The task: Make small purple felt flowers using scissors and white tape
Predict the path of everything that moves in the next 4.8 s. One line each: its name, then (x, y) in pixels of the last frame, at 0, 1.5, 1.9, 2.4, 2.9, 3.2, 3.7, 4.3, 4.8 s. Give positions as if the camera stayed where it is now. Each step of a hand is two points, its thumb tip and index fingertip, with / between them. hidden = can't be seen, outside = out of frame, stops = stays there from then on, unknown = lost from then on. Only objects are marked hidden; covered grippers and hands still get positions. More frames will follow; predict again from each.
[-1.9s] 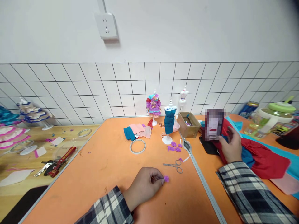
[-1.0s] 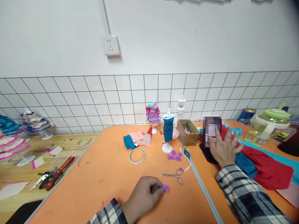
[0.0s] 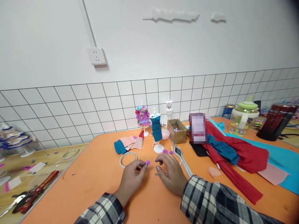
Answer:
small purple felt flower: (148, 163) (153, 167) (155, 168) (156, 166) (154, 167) (157, 171) (154, 174) stops
left hand: (145, 166)/(146, 169) (149, 171)/(151, 172) (153, 170)/(155, 172) (152, 171)/(154, 172) (154, 168)/(155, 173) (156, 172)/(154, 178) (154, 174)/(155, 178) (152, 169)/(156, 173) (156, 174)/(156, 177)
right hand: (160, 169)/(157, 164) (154, 170)/(155, 172) (155, 170)/(155, 172) (155, 171)/(156, 174) (160, 172)/(157, 152) (160, 173)/(153, 166) (159, 177)/(151, 172) (159, 172)/(155, 174) (157, 172)/(154, 170)

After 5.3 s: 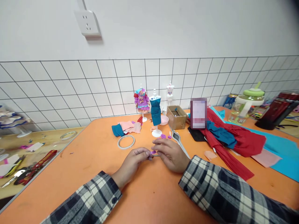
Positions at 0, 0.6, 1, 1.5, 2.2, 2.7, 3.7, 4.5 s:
small purple felt flower: (153, 152) (152, 157) (154, 156) (151, 150) (152, 150) (154, 155) (146, 146) (144, 147)
left hand: (150, 155)/(152, 159) (152, 155)/(152, 162) (152, 155)/(152, 162) (152, 153)/(153, 151) (153, 153)/(154, 153) (154, 158)/(154, 158) (148, 147)/(148, 150) (144, 147)/(145, 149)
right hand: (160, 153)/(151, 151) (156, 156)/(152, 155) (156, 156)/(154, 155) (153, 155)/(153, 157) (154, 154)/(154, 156) (154, 158)/(154, 156) (170, 156)/(166, 157) (163, 167)/(161, 163)

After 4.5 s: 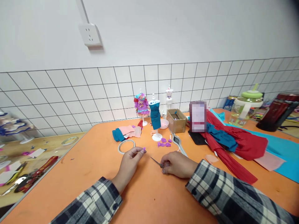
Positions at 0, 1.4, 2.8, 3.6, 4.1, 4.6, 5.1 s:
small purple felt flower: (144, 150) (152, 159) (152, 160) (152, 158) (150, 156) (146, 153) (152, 164)
left hand: (144, 150)/(145, 152) (153, 161)/(153, 164) (154, 163)/(152, 166) (153, 162)/(153, 164) (151, 157)/(152, 159) (146, 152)/(147, 157) (152, 161)/(150, 172)
right hand: (163, 170)/(161, 166) (159, 176)/(160, 175) (159, 176)/(156, 175) (158, 175)/(155, 173) (157, 167)/(157, 164) (162, 169)/(160, 155) (155, 164)/(153, 161)

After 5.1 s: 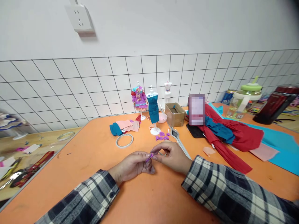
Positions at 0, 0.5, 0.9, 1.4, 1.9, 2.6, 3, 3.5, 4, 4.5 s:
small purple felt flower: (150, 157) (152, 148) (151, 148) (152, 151) (154, 153) (141, 148) (143, 148) (142, 148) (140, 145) (139, 143)
small metal scissors: (161, 155) (163, 158) hidden hidden hidden (161, 153) (160, 154) (154, 154) stops
left hand: (150, 155)/(148, 165) (151, 152)/(151, 142) (153, 151)/(154, 148) (154, 154)/(154, 154) (155, 156)/(158, 153) (142, 150)/(142, 149) (143, 149)/(144, 149) (142, 149)/(142, 149) (140, 146)/(140, 147) (140, 146)/(140, 146)
right hand: (153, 157)/(151, 154) (155, 147)/(156, 148) (154, 148)/(155, 150) (151, 156)/(151, 149) (155, 151)/(155, 152) (165, 154)/(164, 153) (167, 156)/(165, 158) (167, 154)/(161, 153) (164, 154)/(160, 153) (165, 156)/(160, 157)

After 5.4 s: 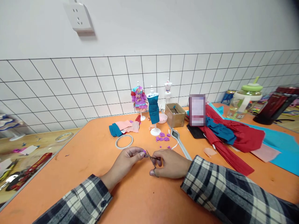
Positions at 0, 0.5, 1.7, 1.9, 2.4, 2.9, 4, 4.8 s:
small purple felt flower: (145, 154) (147, 155) (148, 160) (147, 157) (146, 152) (142, 149) stops
small metal scissors: (154, 159) (155, 160) (155, 164) (155, 162) (159, 149) (161, 154) (161, 158) (161, 158)
left hand: (146, 154)/(146, 155) (147, 157)/(148, 158) (149, 162)/(148, 162) (149, 160)/(147, 162) (145, 154)/(147, 154) (142, 149)/(143, 144) (141, 147)/(142, 144) (141, 146)/(143, 145)
right hand: (152, 175)/(156, 166) (153, 175)/(156, 168) (155, 176)/(158, 173) (156, 174)/(156, 171) (159, 158)/(161, 153) (161, 162)/(160, 153) (170, 148)/(170, 150) (153, 155)/(149, 156)

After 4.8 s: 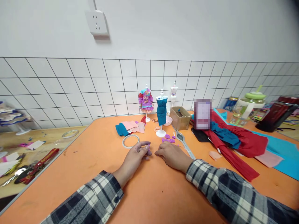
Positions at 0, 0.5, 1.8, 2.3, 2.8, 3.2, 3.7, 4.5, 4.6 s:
small purple felt flower: (149, 149) (150, 151) (154, 148) (155, 153) (156, 154) (155, 152) (155, 152) (156, 164) (156, 165)
left hand: (150, 146)/(150, 144) (152, 146)/(150, 147) (152, 147)/(153, 145) (156, 152)/(155, 154) (156, 153)/(155, 154) (155, 151)/(154, 153) (154, 150)/(154, 148) (151, 161)/(152, 162) (150, 159)/(153, 158)
right hand: (160, 155)/(156, 156) (188, 113)/(186, 113) (155, 150)/(154, 152) (158, 155)/(156, 155) (158, 153)/(155, 148) (157, 153)/(157, 153) (156, 154)/(157, 153) (156, 162)/(159, 164) (157, 163)/(159, 165)

